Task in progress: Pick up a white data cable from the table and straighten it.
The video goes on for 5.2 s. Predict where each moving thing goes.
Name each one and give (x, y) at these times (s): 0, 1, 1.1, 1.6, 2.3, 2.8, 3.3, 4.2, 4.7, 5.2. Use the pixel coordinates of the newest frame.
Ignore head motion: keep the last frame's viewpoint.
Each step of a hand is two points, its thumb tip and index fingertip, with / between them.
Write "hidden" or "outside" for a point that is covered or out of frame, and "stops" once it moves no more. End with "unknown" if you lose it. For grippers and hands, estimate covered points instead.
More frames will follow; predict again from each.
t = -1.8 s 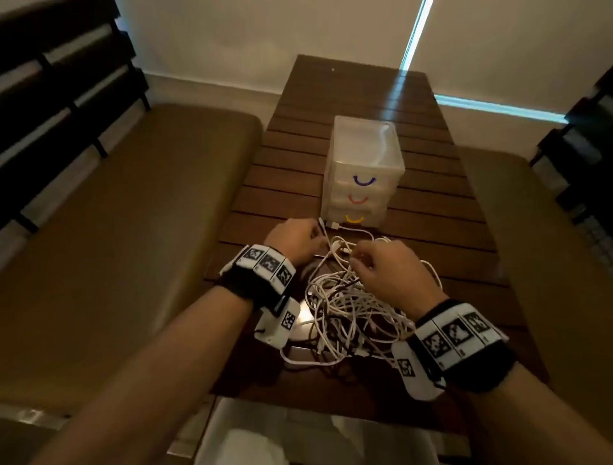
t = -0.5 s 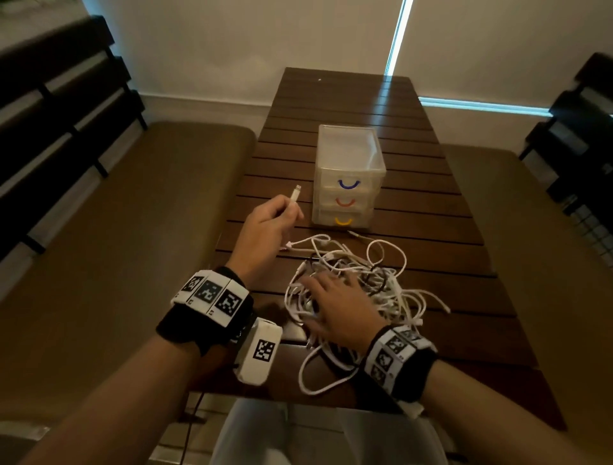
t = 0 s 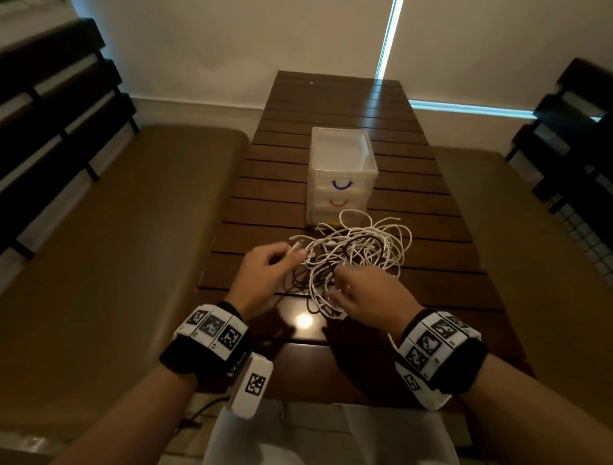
tangled pile of cables: (354, 257) (357, 266) (357, 266) (357, 266) (345, 295) (357, 283) (344, 296) (351, 307) (351, 304) (343, 307)
white data cable: (298, 249) (264, 271) (262, 262) (273, 291) (314, 246) (308, 264) (280, 220) (285, 250) (265, 217) (270, 258)
left hand: (305, 251)/(291, 274) (246, 224)/(283, 270) (232, 215)/(276, 257) (273, 243)/(313, 269) (321, 246)/(328, 242) (317, 270)/(297, 287) (261, 206)/(273, 230) (297, 253)/(297, 277) (233, 204)/(254, 220) (278, 223)/(292, 212)
right hand: (326, 289)/(335, 286) (284, 311)/(291, 309) (284, 292)/(296, 297) (289, 314)/(288, 312) (320, 251)/(322, 260) (307, 278)/(305, 274) (330, 251)/(334, 260) (318, 276)/(321, 277) (330, 258)/(341, 269) (314, 270)/(325, 282)

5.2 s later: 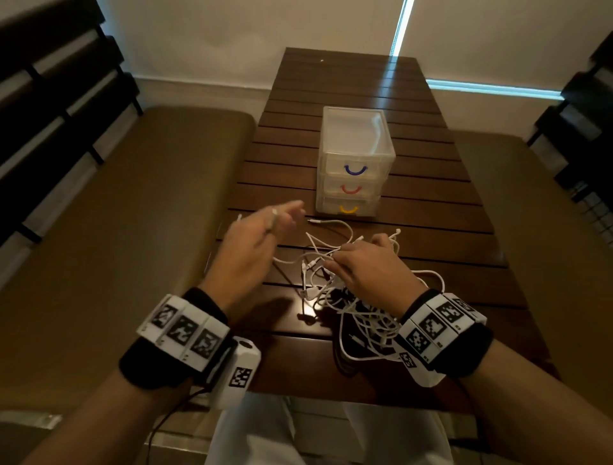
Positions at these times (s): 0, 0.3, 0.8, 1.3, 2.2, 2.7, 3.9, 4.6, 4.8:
tangled pile of cables: (356, 302) (361, 306) (368, 299) (364, 304) (346, 239) (345, 270) (354, 266) (358, 269) (360, 272)
white data cable: (278, 249) (259, 266) (271, 230) (236, 270) (267, 179) (271, 239) (288, 247) (264, 238) (262, 242)
left hand: (287, 211)/(302, 200) (328, 262)/(332, 264) (268, 230)/(270, 244) (328, 267)/(331, 255) (246, 173)/(263, 196) (264, 238)/(270, 249) (313, 238)/(324, 250) (334, 268)/(348, 249) (328, 251)/(334, 261)
right hand: (325, 262)/(336, 274) (331, 269)/(326, 268) (346, 255)/(355, 266) (336, 259)/(341, 264) (351, 210)/(353, 211) (360, 270)/(357, 249) (359, 262)/(364, 254) (355, 265)/(367, 263) (359, 268)/(367, 265)

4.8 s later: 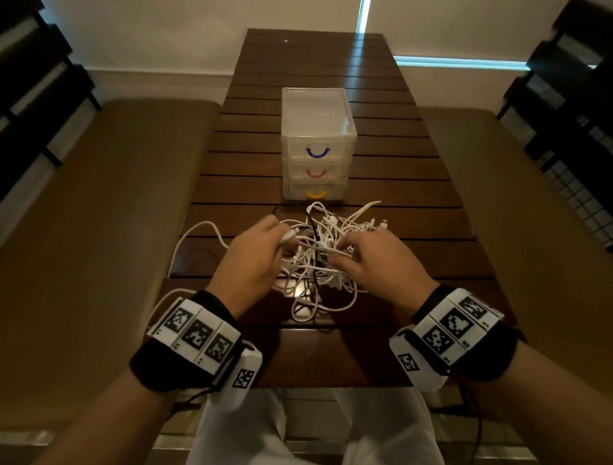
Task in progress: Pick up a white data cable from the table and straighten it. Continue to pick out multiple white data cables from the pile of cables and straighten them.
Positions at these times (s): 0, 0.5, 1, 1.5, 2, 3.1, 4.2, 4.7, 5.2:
tangled pile of cables: (324, 257) (316, 257) (305, 258) (275, 261) (291, 277) (328, 263) (336, 257) (343, 257) (344, 255)
white data cable: (218, 235) (234, 217) (174, 213) (130, 246) (165, 276) (209, 286) (203, 274) (196, 272) (192, 269)
white data cable: hidden hidden hidden hidden hidden (297, 249) (242, 238) (249, 256) (279, 243)
left hand: (290, 238)/(296, 248) (257, 208)/(261, 224) (166, 199)/(173, 221) (140, 211)/(159, 225) (253, 228)/(262, 239) (299, 254)/(301, 261) (253, 203)/(295, 228) (223, 204)/(282, 248) (277, 223)/(304, 223)
right hand: (324, 253)/(333, 249) (332, 254)/(336, 255) (319, 260)/(332, 255) (265, 249)/(273, 249) (229, 232)/(234, 233) (310, 254)/(304, 255) (276, 259)/(261, 253) (261, 280)/(272, 286) (294, 246)/(303, 265)

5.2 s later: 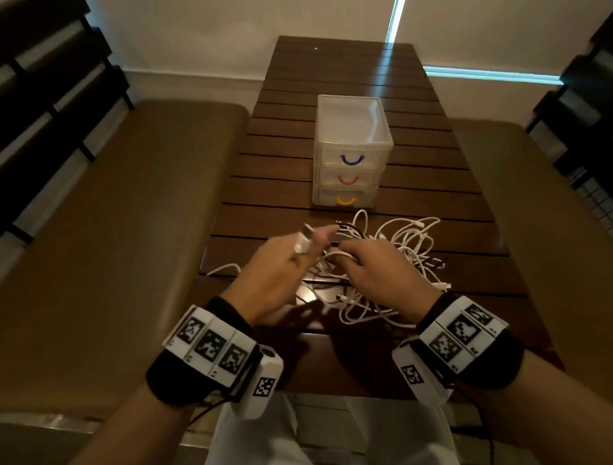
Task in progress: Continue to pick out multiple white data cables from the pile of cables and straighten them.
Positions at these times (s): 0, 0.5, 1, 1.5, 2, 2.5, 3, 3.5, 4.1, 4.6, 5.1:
tangled pile of cables: (378, 264) (371, 246) (380, 252) (382, 255) (382, 255) (373, 263) (351, 263) (345, 279) (346, 286) (344, 282) (339, 254)
white data cable: (235, 268) (240, 206) (269, 234) (238, 269) (203, 223) (240, 216) (239, 212) (235, 267) (235, 269) (282, 241) (224, 269)
white data cable: (316, 247) (296, 208) (305, 205) (305, 249) (250, 201) (272, 245) (267, 242) (318, 228) (323, 238) (291, 243) (303, 247)
left hand: (322, 229)/(343, 230) (271, 191)/(284, 217) (313, 219)/(338, 227) (297, 268)/(328, 255) (211, 171)/(236, 177) (242, 208)/(251, 189) (245, 203)/(247, 175) (312, 226)/(331, 202) (320, 237)/(324, 241) (281, 240)/(286, 253) (301, 248)/(318, 219)
right hand: (329, 251)/(337, 271) (338, 267)/(349, 275) (324, 264)/(323, 270) (329, 279)/(335, 277) (343, 262)/(347, 252) (349, 243)/(341, 250) (361, 200)/(352, 215) (354, 254)/(364, 254) (321, 266)/(327, 271) (344, 258)/(355, 277) (346, 275)/(350, 276)

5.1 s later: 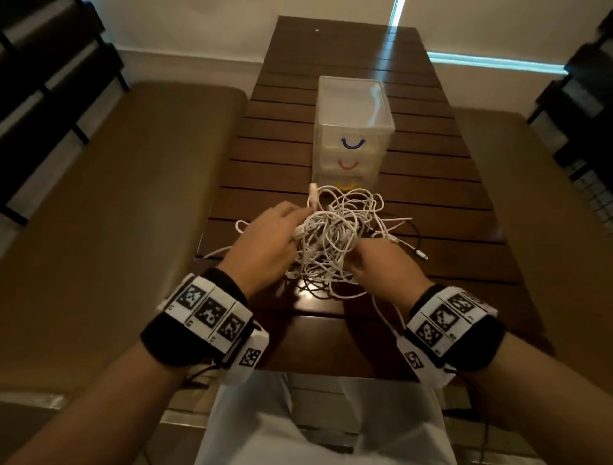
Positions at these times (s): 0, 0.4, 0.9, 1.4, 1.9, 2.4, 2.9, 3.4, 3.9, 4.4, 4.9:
tangled pile of cables: (337, 238) (335, 237) (334, 257) (327, 264) (339, 262) (344, 264) (342, 262) (345, 259) (349, 261) (340, 263) (334, 265)
white data cable: (222, 250) (285, 198) (230, 244) (273, 198) (205, 152) (172, 208) (204, 257) (280, 241) (292, 245) (239, 214) (154, 218)
white data cable: (302, 230) (293, 191) (330, 242) (288, 199) (244, 161) (202, 208) (301, 246) (286, 235) (297, 241) (262, 207) (182, 230)
left hand: (300, 231)/(317, 203) (283, 195)/(305, 164) (326, 237)/(342, 221) (273, 196)/(289, 199) (217, 129)/(229, 140) (161, 211)/(181, 206) (299, 254)/(300, 242) (283, 257)/(300, 207) (303, 251)/(304, 242) (238, 216)/(254, 212) (154, 190)/(167, 182)
right hand: (344, 259)/(348, 261) (341, 229)/(340, 235) (322, 237)/(334, 251) (303, 254)/(306, 252) (319, 245)/(323, 252) (328, 251)/(335, 253) (317, 261)/(321, 258) (322, 250)/(330, 252) (323, 251)/(330, 253) (325, 254)/(331, 256) (313, 245)/(318, 239)

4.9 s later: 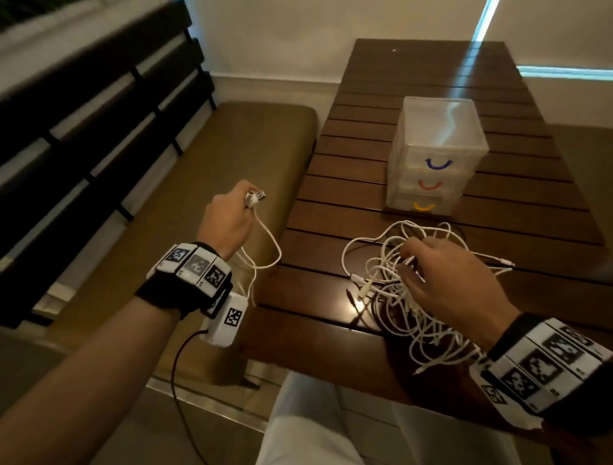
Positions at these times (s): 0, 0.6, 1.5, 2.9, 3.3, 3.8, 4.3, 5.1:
tangled pile of cables: (417, 288) (412, 288) (436, 279) (425, 292) (403, 286) (409, 284) (382, 286) (405, 290)
white data cable: (247, 225) (230, 194) (286, 263) (346, 228) (280, 180) (283, 216) (315, 208) (359, 217)
white data cable: (268, 238) (246, 252) (355, 254) (351, 222) (286, 193) (289, 212) (321, 204) (363, 211)
white data cable: hidden hidden (364, 255) (370, 232) (345, 197) (322, 222) (347, 211) (383, 205)
left hand: (250, 200)/(260, 194) (228, 193)/(248, 194) (356, 264)/(357, 267) (363, 228)/(356, 256) (316, 166)/(312, 201) (294, 217)/(283, 240) (340, 212)/(320, 245) (377, 209)/(390, 237)
right hand: (395, 265)/(400, 259) (395, 271)/(397, 262) (349, 259)/(343, 238) (405, 269)/(375, 233) (415, 250)/(398, 241) (357, 272)/(366, 263) (362, 244)/(367, 238) (384, 229)/(382, 233)

